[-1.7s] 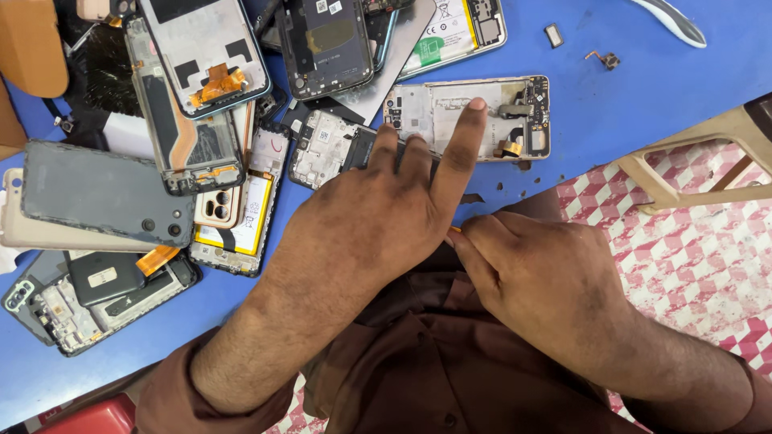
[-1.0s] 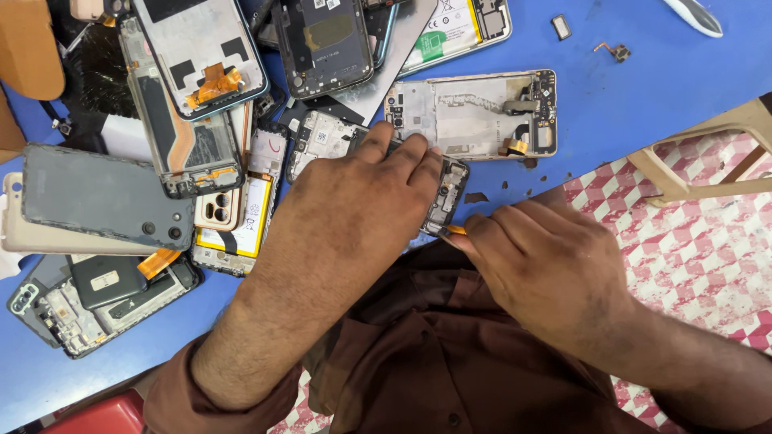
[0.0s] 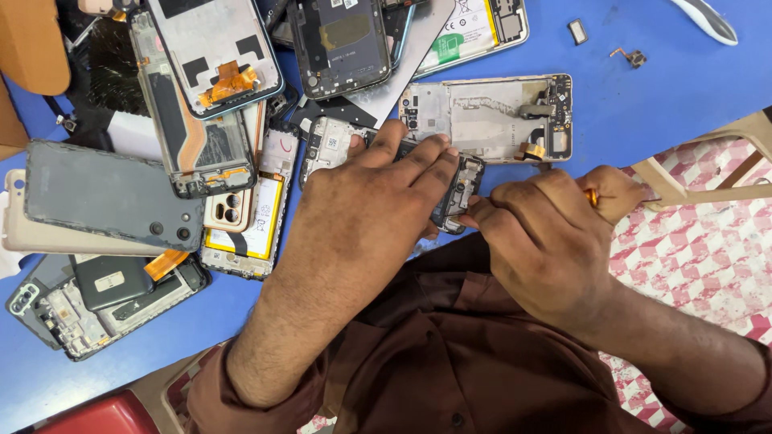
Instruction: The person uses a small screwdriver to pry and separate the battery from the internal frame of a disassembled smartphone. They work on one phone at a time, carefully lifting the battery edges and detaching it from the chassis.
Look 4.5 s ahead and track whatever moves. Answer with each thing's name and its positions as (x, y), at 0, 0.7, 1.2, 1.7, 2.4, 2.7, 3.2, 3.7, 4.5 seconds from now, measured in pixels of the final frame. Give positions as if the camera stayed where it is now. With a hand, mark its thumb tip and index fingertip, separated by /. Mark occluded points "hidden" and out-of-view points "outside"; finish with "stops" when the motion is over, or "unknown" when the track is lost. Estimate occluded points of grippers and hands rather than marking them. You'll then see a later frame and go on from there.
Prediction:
small orange screwdriver: (538, 205) (530, 192) (531, 201) (529, 208) (512, 216) (511, 224) (523, 234) (526, 236) (509, 230)
left hand: (425, 207)/(441, 151) (418, 214)/(441, 152) (401, 209)/(430, 139) (402, 222)/(427, 142) (402, 219)/(421, 139) (405, 239)/(401, 152) (393, 231)/(363, 146) (391, 228)/(363, 153) (389, 226)/(361, 155)
right hand: (463, 211)/(481, 219) (481, 205)/(472, 206) (473, 197)/(487, 207) (475, 204)/(494, 212) (480, 220)/(496, 222) (492, 223)/(482, 218) (499, 228)/(502, 225) (507, 234)/(505, 228) (510, 240)/(501, 231)

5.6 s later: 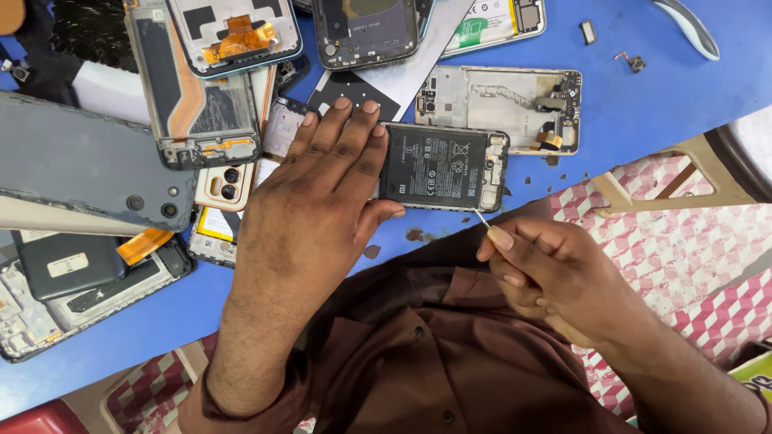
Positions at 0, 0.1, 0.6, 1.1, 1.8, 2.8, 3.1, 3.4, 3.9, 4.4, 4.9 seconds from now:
small orange screwdriver: (505, 254) (502, 253) (506, 253) (522, 249) (553, 224) (549, 229) (532, 241) (531, 234) (528, 235) (531, 235) (554, 233)
opened smartphone chassis with black battery: (414, 164) (413, 163) (413, 164) (419, 163) (418, 164) (427, 164) (426, 166) (429, 160) (423, 166) (424, 163) (432, 163)
left hand: (404, 216)/(377, 137) (404, 217)/(375, 140) (405, 218)/(380, 138) (409, 217)/(387, 140) (408, 218)/(398, 131) (412, 207)/(413, 136) (415, 215)/(415, 141) (417, 216)/(415, 142) (414, 218)/(413, 148) (414, 215)/(413, 146) (421, 219)/(422, 144)
right hand: (506, 238)/(490, 260) (508, 235)/(492, 262) (492, 234)/(476, 249) (511, 235)/(490, 242) (532, 224)/(530, 203) (525, 228)/(533, 211) (514, 242)/(529, 226) (521, 238)/(525, 219) (525, 244)/(518, 229) (514, 228)/(523, 222) (541, 233)/(558, 238)

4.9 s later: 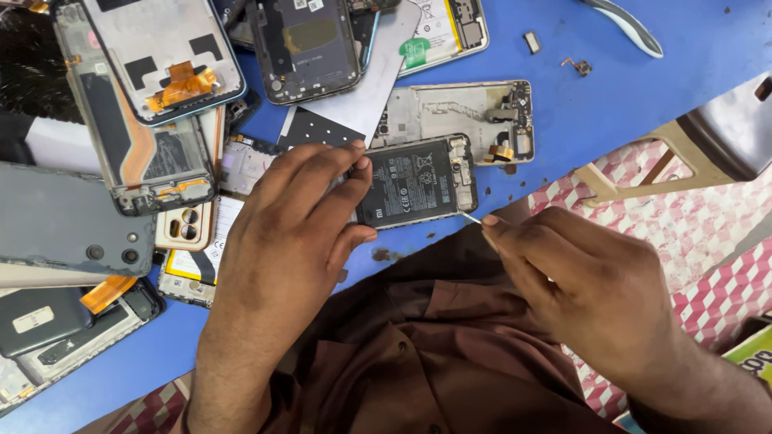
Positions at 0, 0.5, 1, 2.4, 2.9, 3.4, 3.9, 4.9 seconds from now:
right hand: (498, 245)/(513, 249) (488, 239)/(491, 225) (502, 255)/(495, 230) (495, 233)/(495, 219) (488, 232)/(496, 224) (482, 240)/(496, 224) (479, 238)/(490, 231) (479, 239)/(503, 237)

